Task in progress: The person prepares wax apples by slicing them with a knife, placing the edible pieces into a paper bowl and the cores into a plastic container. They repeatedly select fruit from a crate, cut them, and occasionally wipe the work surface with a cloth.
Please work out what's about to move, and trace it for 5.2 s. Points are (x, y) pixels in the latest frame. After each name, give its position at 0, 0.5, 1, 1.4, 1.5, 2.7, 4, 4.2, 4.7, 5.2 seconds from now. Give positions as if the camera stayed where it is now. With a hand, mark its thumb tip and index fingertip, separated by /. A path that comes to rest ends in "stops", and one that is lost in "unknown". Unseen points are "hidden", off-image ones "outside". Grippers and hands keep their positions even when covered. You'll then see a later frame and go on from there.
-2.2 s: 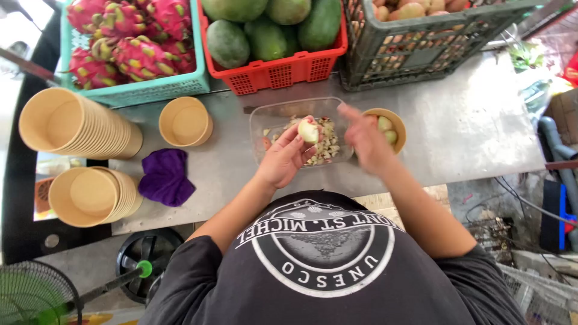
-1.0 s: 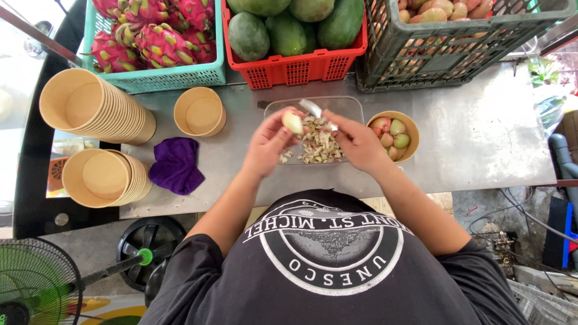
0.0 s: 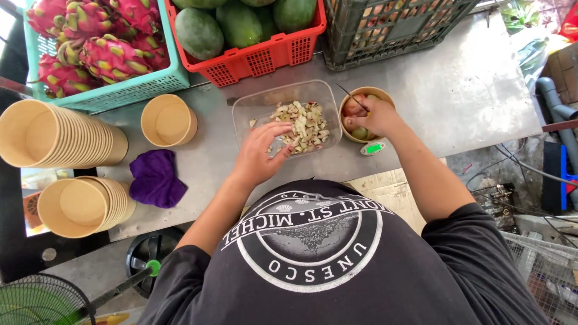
yellow-handled knife: (359, 105) (378, 112) (387, 125) (404, 112) (403, 110) (339, 125) (292, 108) (295, 118) (287, 148) hidden
green wax apple: hidden hidden hidden outside outside (294, 97) (242, 128) (247, 135) (256, 138) (257, 145)
left hand: (292, 148)/(289, 130) (262, 110)/(253, 114) outside outside outside (273, 74)/(305, 59) (222, 114)/(246, 101) (235, 119)/(245, 111) (267, 136)/(264, 113) (279, 140)/(270, 121)
right hand: (350, 122)/(355, 111) (364, 123)/(371, 115) (377, 135)/(372, 122) (393, 121)/(387, 113) (393, 120)/(387, 112) (347, 141)/(344, 106) (312, 130)/(291, 109) (305, 136)/(294, 109) (287, 150)/(280, 117) (283, 153)/(276, 123)

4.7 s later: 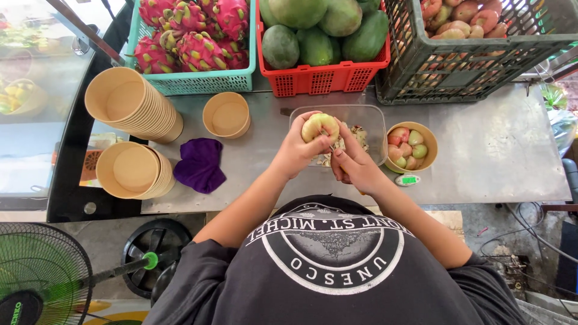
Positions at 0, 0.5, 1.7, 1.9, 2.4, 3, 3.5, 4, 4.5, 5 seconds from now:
yellow-handled knife: (336, 149) hidden (342, 159) (337, 157) (327, 143) (349, 151) (333, 144) (325, 141) (340, 131) (354, 125)
green wax apple: (320, 130) (321, 135) (301, 123) (314, 127) (326, 135) (354, 127) (320, 155) stops
green wax apple wedge: hidden hidden hidden hidden hidden (311, 135) (316, 130) (314, 132) (324, 142) (306, 129)
green wax apple wedge: hidden hidden hidden hidden hidden hidden hidden hidden (342, 129) (325, 138)
left hand: (324, 133)/(321, 115) (333, 139)/(328, 122) (308, 137)/(299, 112) (311, 140)/(317, 109) (344, 145)/(335, 120) (327, 147)/(323, 125) (306, 127)/(325, 117) (308, 132)/(323, 123) (312, 139)/(328, 127) (298, 129)/(309, 112)
right hand: (337, 150)/(335, 122) (331, 153)/(329, 127) (344, 149)/(334, 130) (338, 153)/(330, 118) (331, 146)/(333, 121) (355, 141)/(348, 122) (343, 156)/(347, 122) (332, 151)/(329, 125) (344, 134)/(338, 126) (360, 148)/(339, 127)

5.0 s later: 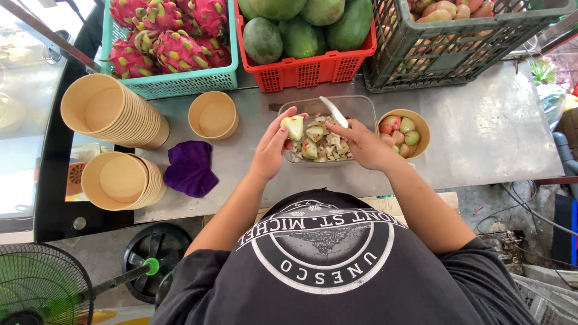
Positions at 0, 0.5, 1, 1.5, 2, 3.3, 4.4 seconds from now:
yellow-handled knife: (341, 119) (350, 128) (416, 134) (388, 135) (350, 136) (255, 153) (404, 161)
purple cloth: (190, 169) (190, 169) (190, 169) (190, 169) (190, 169) (240, 176) (205, 184)
green wax apple wedge: (293, 127) (332, 140) (402, 129) stops
left hand: (283, 128)/(294, 110) (331, 157)/(331, 119) (319, 145)/(317, 121) (332, 147)/(322, 129) (282, 93)/(288, 94) (237, 188)/(223, 165) (323, 135)/(317, 124)
right hand: (349, 142)/(327, 122) (336, 145)/(344, 120) (407, 132)/(416, 123) (375, 138)/(396, 100) (361, 152)/(372, 114) (243, 183)/(251, 171) (414, 156)/(386, 152)

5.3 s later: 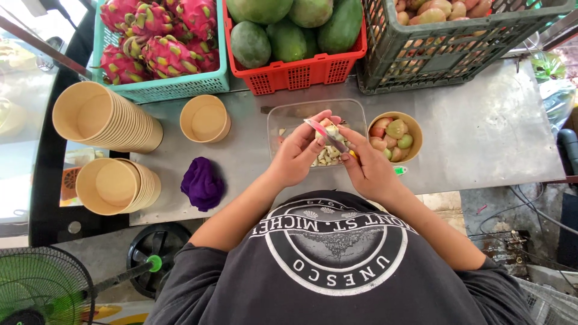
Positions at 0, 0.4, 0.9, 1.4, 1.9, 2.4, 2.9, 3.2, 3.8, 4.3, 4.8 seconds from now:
yellow-handled knife: (334, 141) (331, 127) (341, 126) (349, 124) (350, 133) (355, 139) (365, 143) (358, 143) (374, 137) (544, 91) (439, 126)
green wax apple wedge: (327, 134) (331, 137) (309, 123) (327, 137) (335, 141) (336, 145) (341, 146) (337, 147) (348, 143) (333, 143) (340, 143)
left hand: (322, 140)/(329, 113) (325, 146)/(330, 121) (295, 125)/(308, 111) (320, 148)/(321, 130) (326, 156)/(323, 149) (328, 153)/(326, 135) (323, 153)/(328, 142) (323, 144)/(324, 143) (329, 143)/(328, 127) (323, 122)/(343, 130) (323, 119)/(352, 128)
right hand: (345, 156)/(345, 130) (343, 148)/(337, 126) (344, 134)/(341, 106) (345, 129)/(336, 126) (340, 136)/(336, 135) (351, 136)/(341, 139) (357, 146)/(351, 143) (353, 146)/(343, 142) (360, 145)/(359, 140) (457, 96)/(477, 77) (563, 48)/outside

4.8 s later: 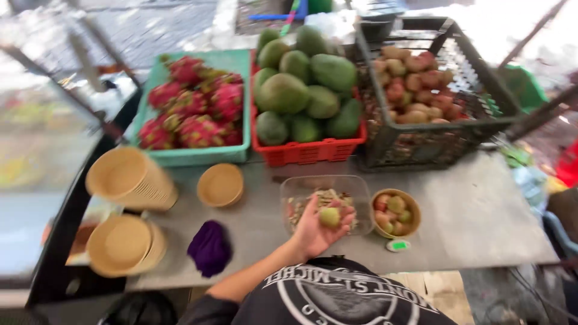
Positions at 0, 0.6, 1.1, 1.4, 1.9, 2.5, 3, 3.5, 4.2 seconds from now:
yellow-handled knife: (412, 201) (339, 229) (341, 219) (342, 218) (442, 193) (379, 198) (376, 194) (385, 191) (380, 199)
green wax apple wedge: (330, 217) (317, 224) (313, 224) (316, 227) (416, 190) (377, 201) (374, 204) (381, 214) (381, 214)
left hand: (313, 195)/(339, 202) (299, 204)/(332, 207) (305, 200)/(331, 209) (303, 207)/(326, 222) (324, 212)/(308, 178) (302, 223)/(286, 192) (299, 229)/(287, 196) (260, 214)/(251, 193) (309, 230)/(309, 209)
right hand: (493, 136)/(511, 120) (328, 247)/(329, 214) (324, 233)/(321, 208) (330, 232)/(331, 207) (416, 199)/(426, 184) (375, 211)/(382, 194) (375, 206)/(381, 199) (378, 206)/(384, 194) (380, 213)/(383, 200)

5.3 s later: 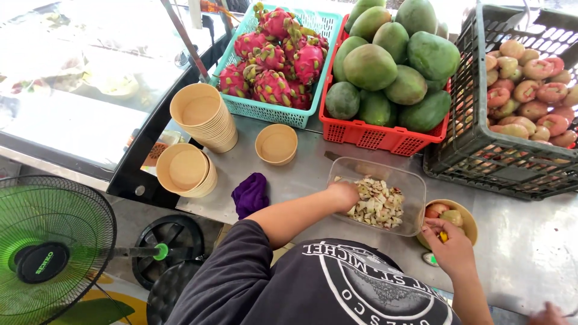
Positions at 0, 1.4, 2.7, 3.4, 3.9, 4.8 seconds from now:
yellow-handled knife: (442, 235) (408, 221) (411, 206) (398, 189) (379, 175) hidden
green wax apple: (348, 192) (371, 172) (398, 171) (397, 178) (378, 174) (364, 172)
left hand: (342, 208)/(348, 202) (375, 188)/(375, 165) (392, 190)/(407, 154) (412, 188)/(412, 169) (380, 184)/(386, 166) (362, 177)/(370, 155)
right hand: (425, 229)/(429, 223) (413, 208)/(395, 197) (418, 204)/(412, 167) (399, 197)/(411, 170) (388, 192)/(393, 157) (401, 204)/(396, 181)

